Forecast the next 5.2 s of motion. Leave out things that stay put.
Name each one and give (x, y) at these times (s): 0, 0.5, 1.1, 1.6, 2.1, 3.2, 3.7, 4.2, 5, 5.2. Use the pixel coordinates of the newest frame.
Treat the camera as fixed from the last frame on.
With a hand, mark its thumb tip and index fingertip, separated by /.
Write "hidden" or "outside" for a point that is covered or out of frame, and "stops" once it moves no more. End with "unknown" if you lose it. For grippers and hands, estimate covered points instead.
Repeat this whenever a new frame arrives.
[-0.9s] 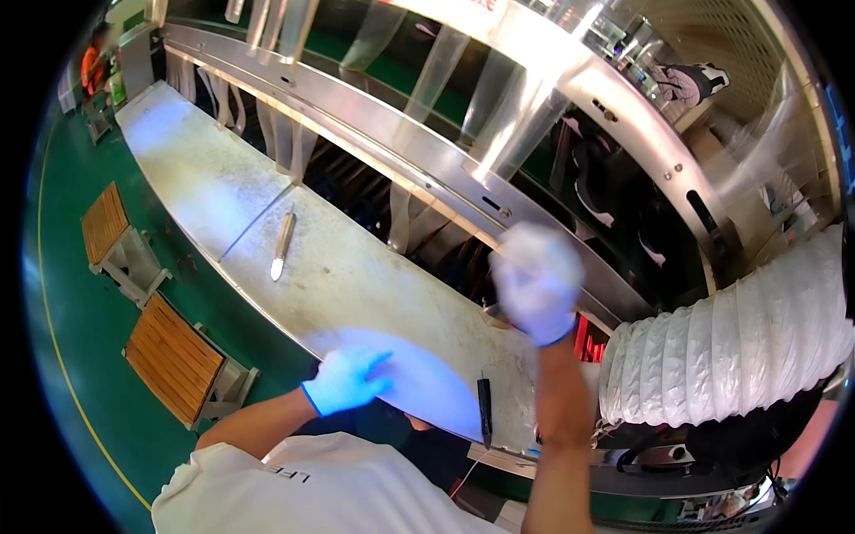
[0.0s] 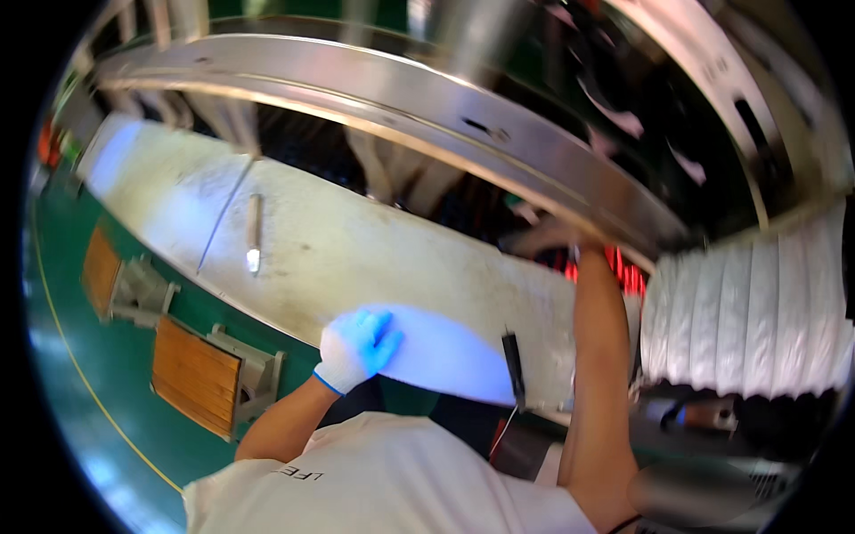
white laced shoe upper on green last: hidden hidden (463, 283) (378, 314) (382, 333) (399, 342) (467, 386) (453, 408) stops
black shoe sole with grey tread: (608, 96) (608, 96) (608, 96) (608, 96) (608, 96) (473, 355) (476, 459) (461, 472) (461, 470) (452, 472)
left hand: (394, 333)/(384, 320) (372, 338)/(368, 324) (385, 342)/(372, 298) (383, 363)/(358, 307) (401, 374)/(369, 314) (386, 387)/(406, 384) (473, 417)/(462, 397) (448, 476)/(430, 455) (451, 472)/(426, 452) (439, 472)/(425, 436)
right hand: (542, 192)/(566, 176) (484, 191)/(514, 167) (490, 310)/(486, 269) (495, 354)/(515, 329) (611, 150)/(655, 122) (459, 404)/(469, 393) (494, 429)/(509, 405) (444, 463)/(475, 453) (449, 454)/(477, 448) (441, 457)/(480, 442)

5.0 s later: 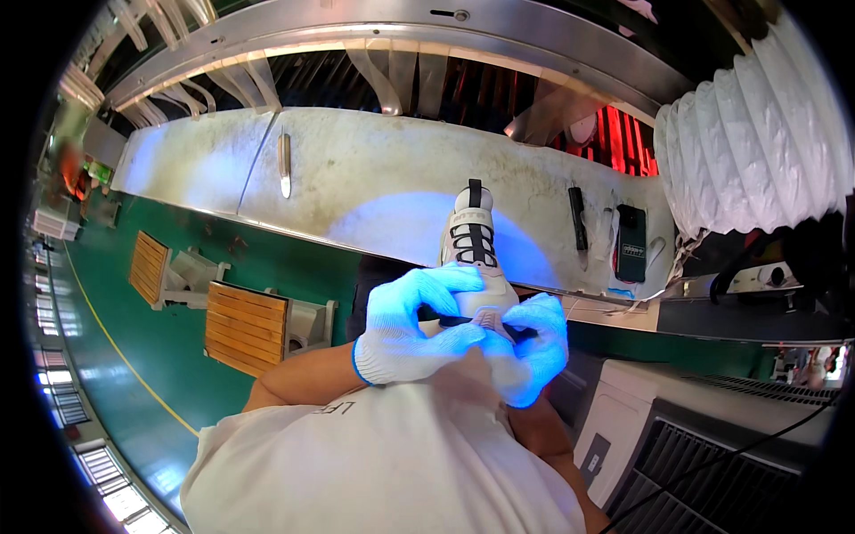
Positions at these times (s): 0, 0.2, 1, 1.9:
white laced shoe upper on green last: (473, 251) (472, 252) (469, 253) (456, 239)
black shoe sole with grey tread: (486, 320) (473, 323) (448, 321) (438, 291)
left hand: (480, 335)/(450, 307) (466, 335)/(449, 289) (456, 337)/(457, 289) (437, 317)/(429, 268)
right hand: (478, 318)/(507, 307) (467, 315)/(508, 296) (429, 322)/(478, 277) (396, 301)/(440, 261)

